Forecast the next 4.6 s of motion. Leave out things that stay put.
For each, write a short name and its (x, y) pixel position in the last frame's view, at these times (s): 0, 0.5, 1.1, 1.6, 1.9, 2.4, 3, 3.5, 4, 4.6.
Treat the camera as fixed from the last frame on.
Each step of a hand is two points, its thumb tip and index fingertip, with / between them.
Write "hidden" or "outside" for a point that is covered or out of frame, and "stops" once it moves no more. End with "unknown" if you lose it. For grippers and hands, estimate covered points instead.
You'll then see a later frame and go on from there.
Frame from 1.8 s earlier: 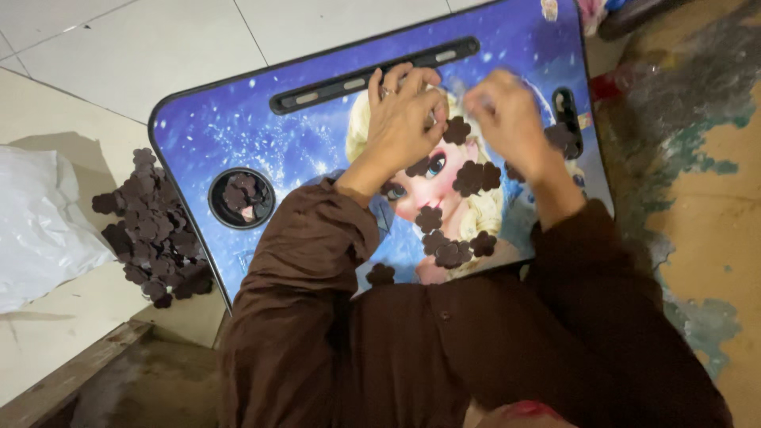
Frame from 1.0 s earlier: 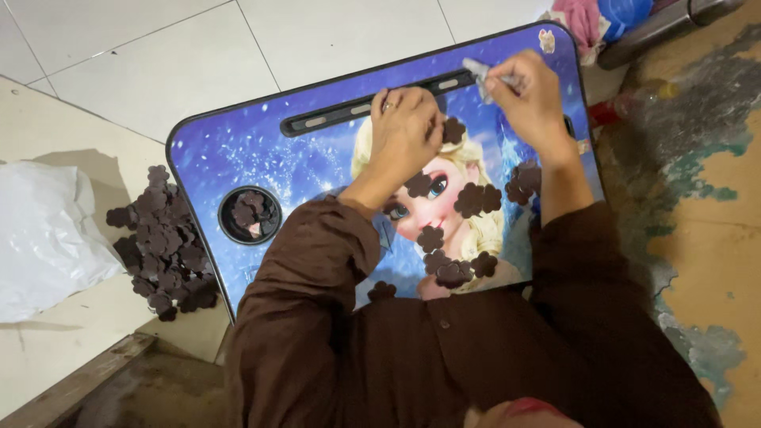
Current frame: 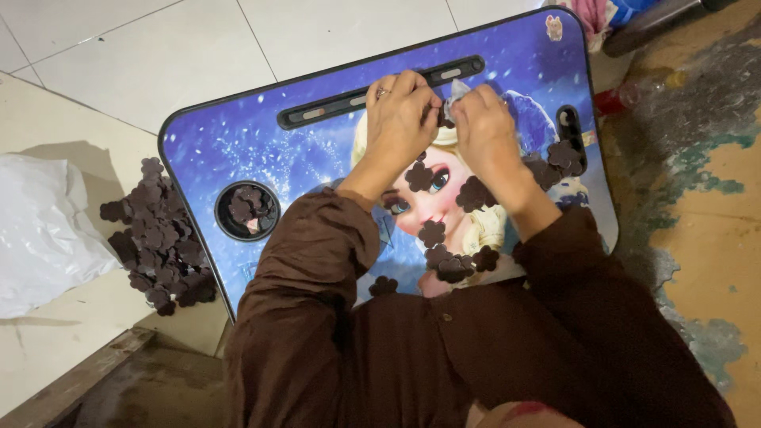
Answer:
small grey piece of sandpaper: (457, 94) (450, 116) (505, 146) (504, 164) (507, 149) (505, 134) (497, 135) (499, 132) (484, 126) (483, 138)
dark brown flower cutout: (445, 118) (457, 124) (471, 131) stops
left hand: (433, 109)/(432, 107) (437, 112)/(434, 109) (468, 147)/(478, 125) (516, 174)/(502, 162) (504, 153)/(499, 144) (499, 153)/(502, 125) (503, 153)/(487, 147) (498, 148)/(498, 131) (492, 138)/(477, 144) (482, 135)/(480, 134)
right hand: (458, 113)/(462, 111) (445, 138)/(449, 136) (519, 134)/(510, 131) (523, 173)/(516, 150) (537, 150)/(526, 139) (538, 125)/(543, 115) (511, 144)/(524, 108) (505, 128)/(522, 116) (503, 135)/(506, 127) (492, 131)/(502, 120)

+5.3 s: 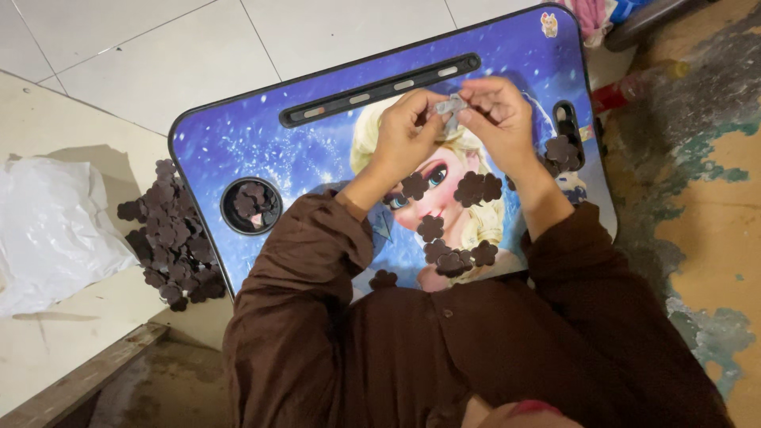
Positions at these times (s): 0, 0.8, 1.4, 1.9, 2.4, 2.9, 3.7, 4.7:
small grey piece of sandpaper: (449, 111) (433, 118) (411, 132) (436, 125) (448, 95) (451, 95) (452, 101) (446, 83)
dark brown flower cutout: (456, 115) (456, 115) (456, 115) (456, 115) (456, 115) (456, 115) hidden (449, 99)
left hand: (440, 115)/(445, 103) (436, 124)/(427, 125) (421, 135)/(417, 133) (434, 130)/(427, 124) (450, 97)/(453, 85) (449, 100)/(453, 80) (444, 89)/(442, 77) (431, 99)/(429, 90)
right hand: (461, 115)/(466, 96) (443, 122)/(449, 111) (432, 145)/(433, 138) (450, 123)/(458, 118) (461, 106)/(469, 93) (461, 104)/(472, 87) (463, 108)/(461, 86) (448, 92)/(448, 79)

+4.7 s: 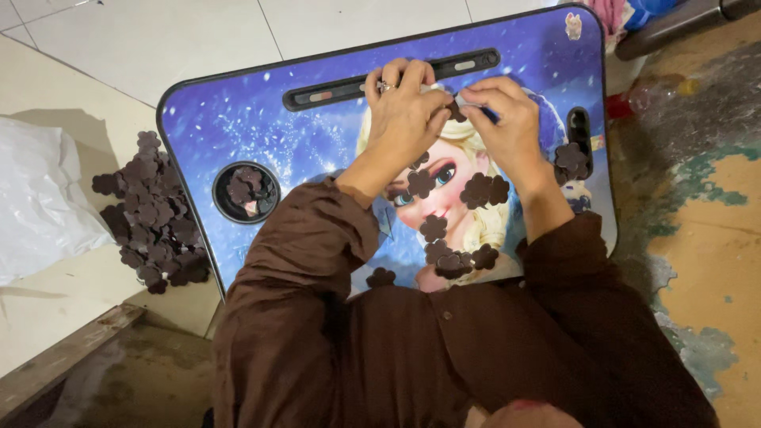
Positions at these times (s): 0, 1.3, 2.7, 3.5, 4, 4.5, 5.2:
small grey piece of sandpaper: (465, 100) (452, 116) (468, 127) hidden hidden hidden hidden
dark brown flower cutout: (457, 111) (443, 108) (448, 124) (462, 134) (463, 126) (459, 121) (443, 126)
left hand: (448, 116)/(448, 106) (431, 120)/(429, 110) (436, 129)/(426, 126) (457, 147)/(461, 128) (456, 140)/(457, 120) (454, 137)/(451, 117) (437, 140)/(430, 128)
right hand: (466, 110)/(468, 97) (453, 119)/(457, 117) (467, 128)/(471, 127) (473, 134)/(476, 134) (552, 96)/(554, 96) (543, 101)/(549, 106) (452, 133)/(453, 132)

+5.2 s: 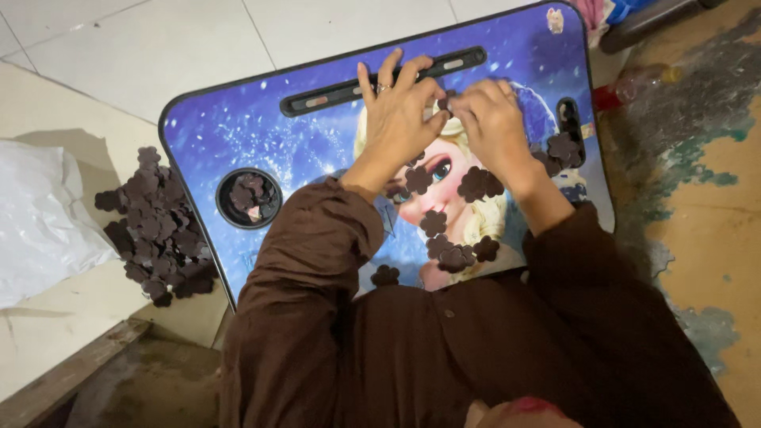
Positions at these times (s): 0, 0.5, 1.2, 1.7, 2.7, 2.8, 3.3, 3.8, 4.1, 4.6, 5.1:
Frozen-themed lap desk: (394, 170) (394, 170) (394, 170) (394, 170) (394, 170) (394, 170) (394, 170) (394, 170) (394, 170) (394, 170) (423, 180)
dark brown flower cutout: (448, 103) (452, 106) (449, 99) (453, 95) (448, 107) (447, 110) (464, 188) (457, 202) hidden hidden hidden
left hand: (443, 117)/(436, 106) (436, 112)/(436, 111) (435, 106)/(434, 105) (439, 96)/(434, 91) (435, 112)/(435, 98) (436, 116)/(441, 96) (460, 179)/(469, 164) (455, 201)/(457, 191) (258, 216)/(249, 200) (168, 360)/(162, 336) (250, 365)/(244, 362)
right hand: (457, 109)/(458, 107) (451, 118)/(453, 119) (455, 102)/(459, 101) (455, 81)/(459, 76) (460, 101)/(463, 98) (464, 112)/(467, 108) (573, 227)/(582, 223) (576, 305)/(584, 302) (568, 301)/(572, 297) (570, 305)/(571, 301) (559, 286)/(564, 284)

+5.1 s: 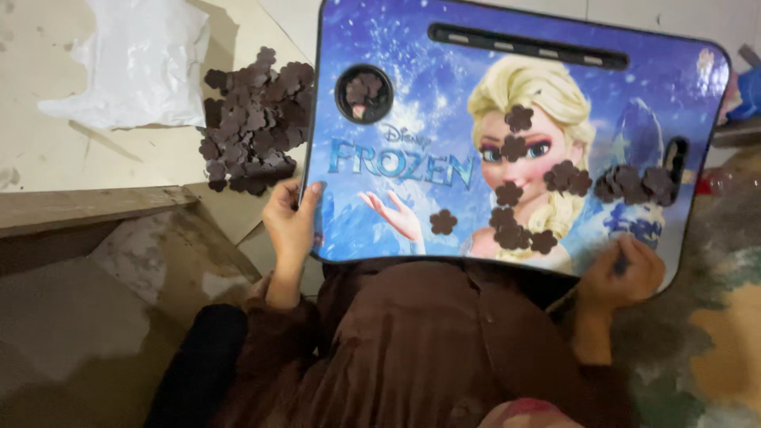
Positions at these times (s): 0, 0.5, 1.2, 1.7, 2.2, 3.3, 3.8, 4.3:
Frozen-themed lap desk: (505, 138) (505, 142) (488, 135) (509, 112) (510, 123) (551, 160) (552, 151) (542, 142)
dark brown flower cutout: hidden hidden hidden hidden hidden (443, 298) (443, 298) (441, 271)
left hand: (316, 186)/(307, 187) (319, 187)/(309, 183) (308, 177)/(301, 174) (330, 138)/(319, 138) (349, 137)/(333, 141) unknown
right hand: (616, 244)/(622, 243) (621, 262)/(625, 265) (580, 260)/(584, 261) (595, 241)/(599, 243) (595, 244)/(600, 245) (677, 250)/(683, 250) (661, 266)/(667, 264) (625, 257)/(632, 255)

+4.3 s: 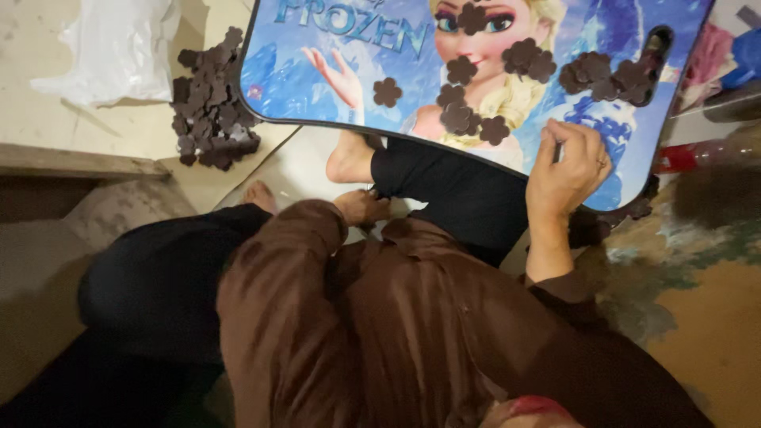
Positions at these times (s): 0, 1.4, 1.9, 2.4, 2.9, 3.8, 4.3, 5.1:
Frozen-themed lap desk: (468, 30) (468, 22) (471, 25) (447, 19) (406, 40) (403, 53) stops
small grey piece of sandpaper: hidden hidden hidden (597, 118) (542, 160) outside outside outside
dark brown flower cutout: (375, 195) (240, 24) (255, 27) hidden hidden hidden outside outside
left hand: (377, 229)/(369, 225) outside (266, 2)/(260, 6) (234, 12)/(232, 12) (174, 40)/(177, 42) outside outside outside
right hand: (545, 132)/(551, 127) (538, 125)/(542, 120) (539, 128)/(544, 123) (585, 122)/(596, 116) (550, 164)/(555, 154) outside outside outside

